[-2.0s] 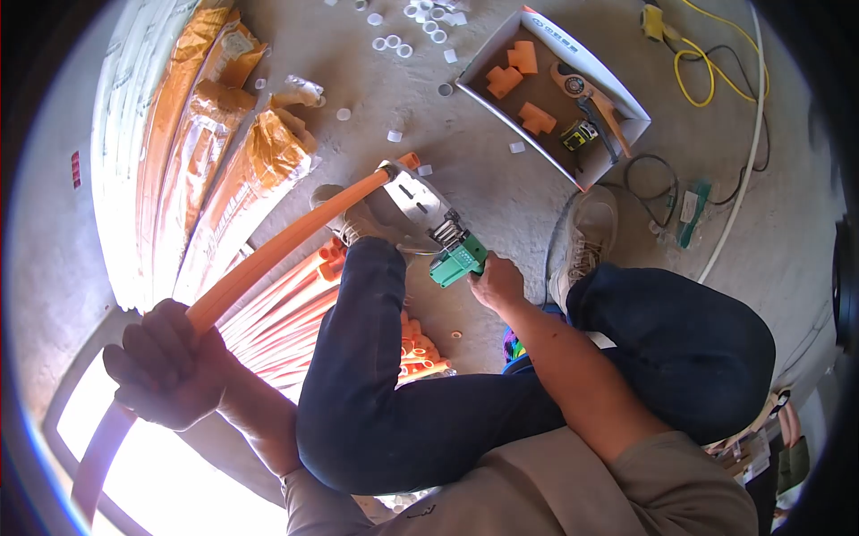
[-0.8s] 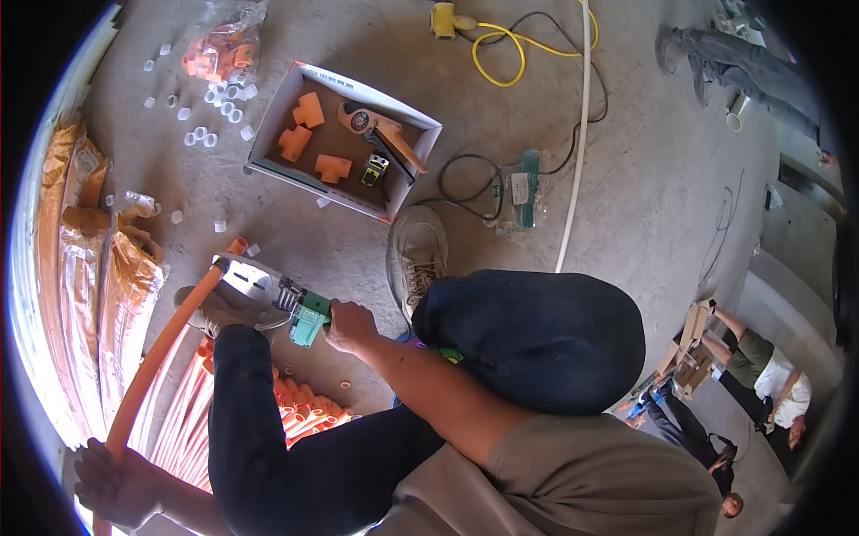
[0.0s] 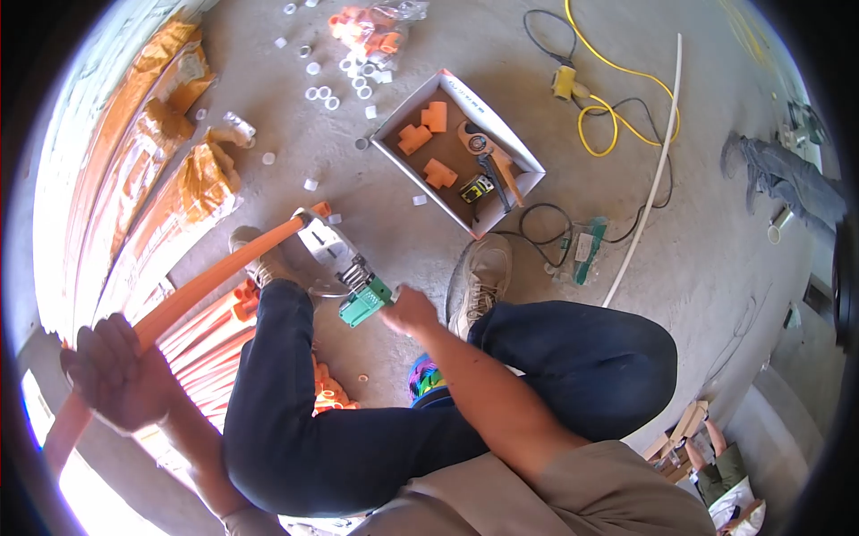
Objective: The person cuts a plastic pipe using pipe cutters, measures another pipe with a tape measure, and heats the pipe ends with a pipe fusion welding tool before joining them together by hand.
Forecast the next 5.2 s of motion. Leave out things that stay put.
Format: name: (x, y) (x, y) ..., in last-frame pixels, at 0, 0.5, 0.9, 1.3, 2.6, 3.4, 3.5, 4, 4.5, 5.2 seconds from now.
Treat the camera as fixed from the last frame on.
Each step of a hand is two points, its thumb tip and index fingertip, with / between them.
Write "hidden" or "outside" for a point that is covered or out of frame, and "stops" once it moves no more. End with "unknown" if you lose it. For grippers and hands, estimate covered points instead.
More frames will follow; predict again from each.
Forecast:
orange plastic pipe: (168, 312) (133, 358) (133, 363) (134, 362) (115, 487) (138, 402) (140, 398) (80, 406) (171, 331) (193, 316)
green pipe fusion welding tool: (354, 276) (353, 286) (353, 286) (353, 286) (353, 286) (356, 276) (354, 278) (327, 253) (371, 185) (362, 193)
left hand: (76, 356)/(102, 385) (75, 354)/(101, 378) (75, 361)/(102, 381) (76, 357)/(103, 380) (100, 473)/(100, 457) (85, 403)/(122, 407) (85, 402)/(122, 407) unknown

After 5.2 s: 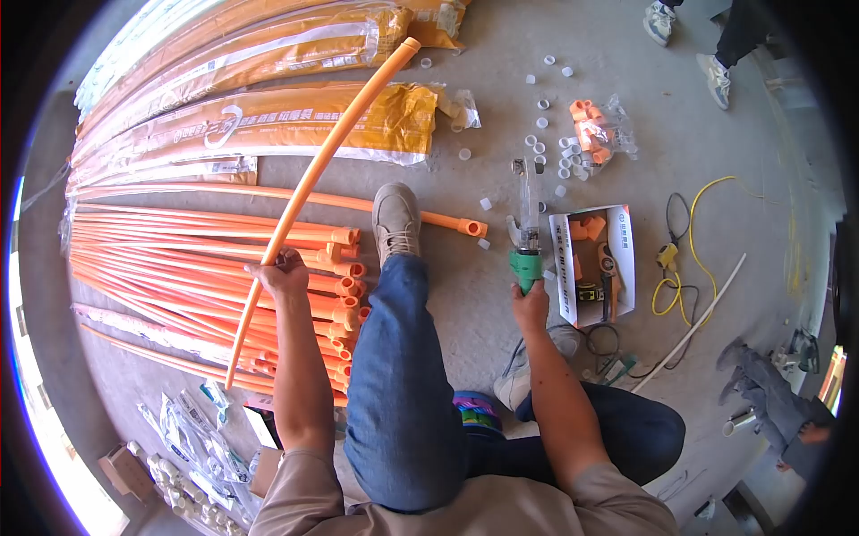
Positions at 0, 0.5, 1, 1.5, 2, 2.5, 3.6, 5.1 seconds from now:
orange plastic pipe: (289, 218) (294, 229) (290, 242) (284, 231) (303, 209) (257, 235) stops
left hand: (244, 264)/(272, 248) (243, 280)/(273, 261) (232, 278)/(266, 264) (234, 270)/(265, 256) (275, 229)/(296, 221) (162, 387)/(146, 240) unknown
right hand: (515, 281)/(531, 279) (512, 286)/(529, 280) (513, 281)/(529, 277) (513, 287)/(531, 282) (513, 289)/(530, 285) (511, 293)/(528, 286) (511, 292)/(528, 286) (541, 268)/(556, 257)

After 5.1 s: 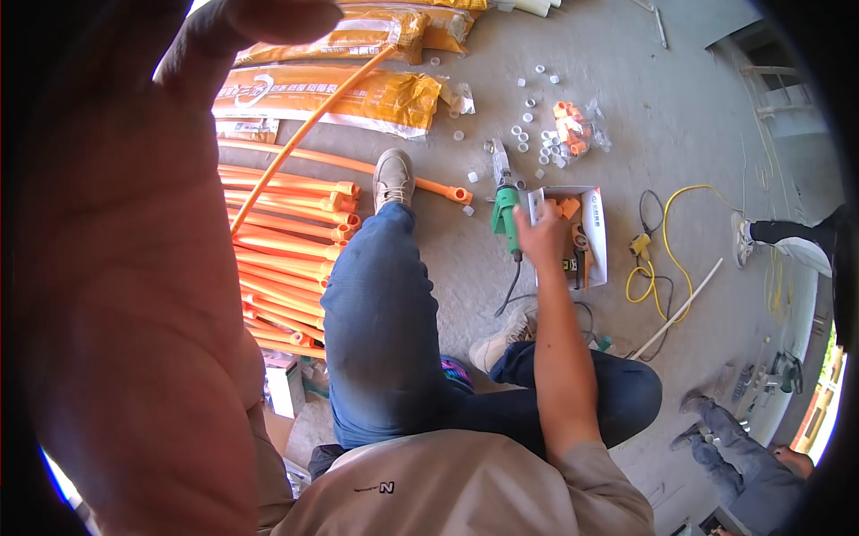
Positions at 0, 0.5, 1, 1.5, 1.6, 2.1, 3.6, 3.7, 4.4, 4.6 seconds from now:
orange plastic pipe: (290, 147) (290, 147) (290, 147) (290, 147) (290, 147) (290, 147) (242, 127) (241, 119) (278, 104) (275, 110)
green pipe fusion welding tool: (506, 192) (506, 192) (506, 192) (506, 192) (506, 192) (506, 192) (504, 212) (500, 219) (477, 247) (474, 244)

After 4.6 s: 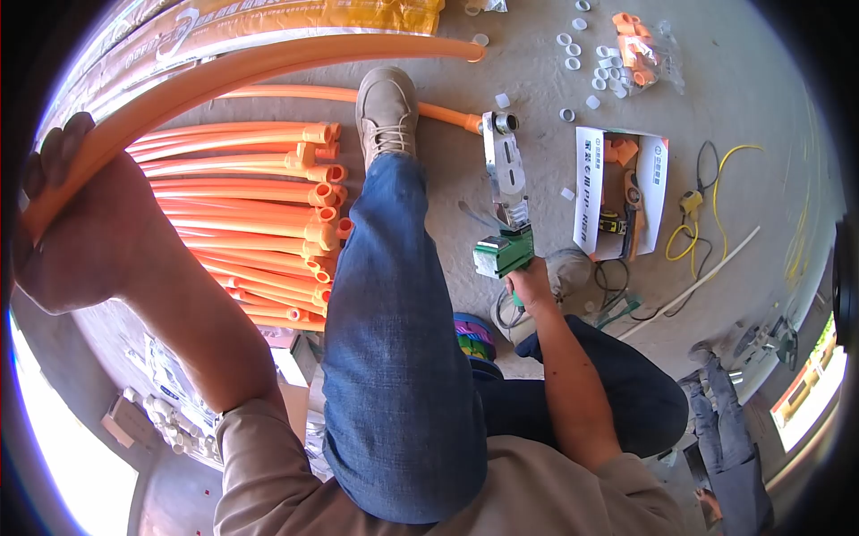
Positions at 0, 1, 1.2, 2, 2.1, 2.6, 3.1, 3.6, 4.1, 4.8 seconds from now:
orange plastic pipe: (134, 118) (320, 132) (502, 130) (622, 181) (640, 179) (696, 218) (695, 215) (693, 218) (707, 244) (690, 224)
green pipe fusion welding tool: (510, 214) (490, 207) (485, 207) (479, 207) (481, 206) (471, 208) stops
right hand: (503, 260)/(504, 267) (502, 253)/(513, 248) (504, 254)/(515, 251) (508, 255)/(515, 253) (508, 255)/(515, 254) (505, 257)/(508, 255) (503, 255)/(508, 253) (507, 255)/(509, 254) (503, 261)/(503, 257) (496, 252)/(499, 255)

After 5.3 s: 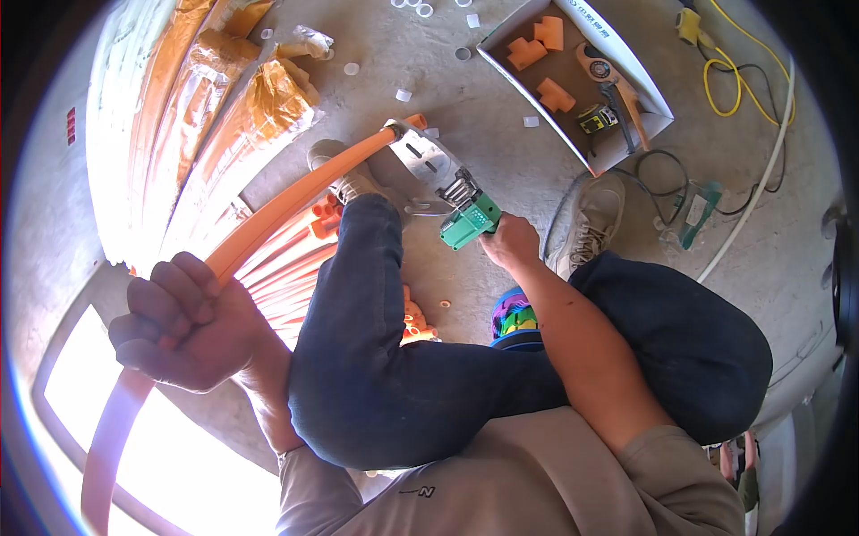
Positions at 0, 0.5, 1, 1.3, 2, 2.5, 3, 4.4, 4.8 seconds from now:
orange plastic pipe: (228, 257) (228, 261) (230, 259) (231, 259) (234, 260) (234, 259) (249, 240) (245, 224) (246, 224)
left hand: (120, 325)/(170, 337) (121, 329)/(173, 337) (120, 332)/(175, 337) (118, 331)/(174, 337) (122, 337)/(176, 340) (129, 348)/(174, 339) (166, 289)/(206, 276) (195, 298)/(211, 286) (195, 289)/(217, 291)

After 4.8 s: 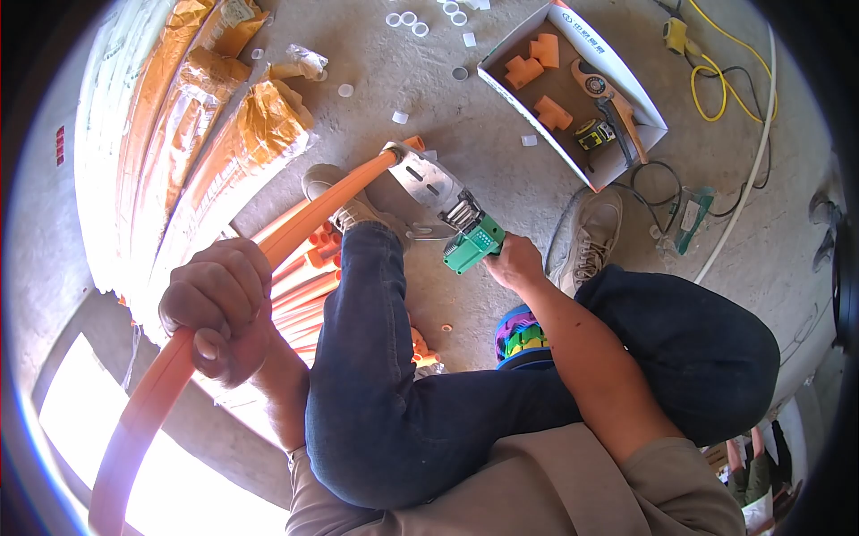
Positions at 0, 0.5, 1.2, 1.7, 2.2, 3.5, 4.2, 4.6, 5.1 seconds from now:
orange plastic pipe: (262, 257) (262, 261) (262, 268) (209, 354) (181, 385) (193, 335) (247, 309) (274, 274) (281, 261)
green pipe fusion welding tool: (462, 216) (462, 216) (463, 214) (464, 211) (455, 217) outside (375, 41) stops
left hand: (209, 334)/(229, 333) (212, 349)/(224, 331) (206, 351)/(223, 336) (148, 450)/(159, 438) (145, 474)/(167, 476) (149, 403)/(172, 415) (197, 381)/(210, 392) (221, 334)/(233, 346) (225, 324)/(240, 328)

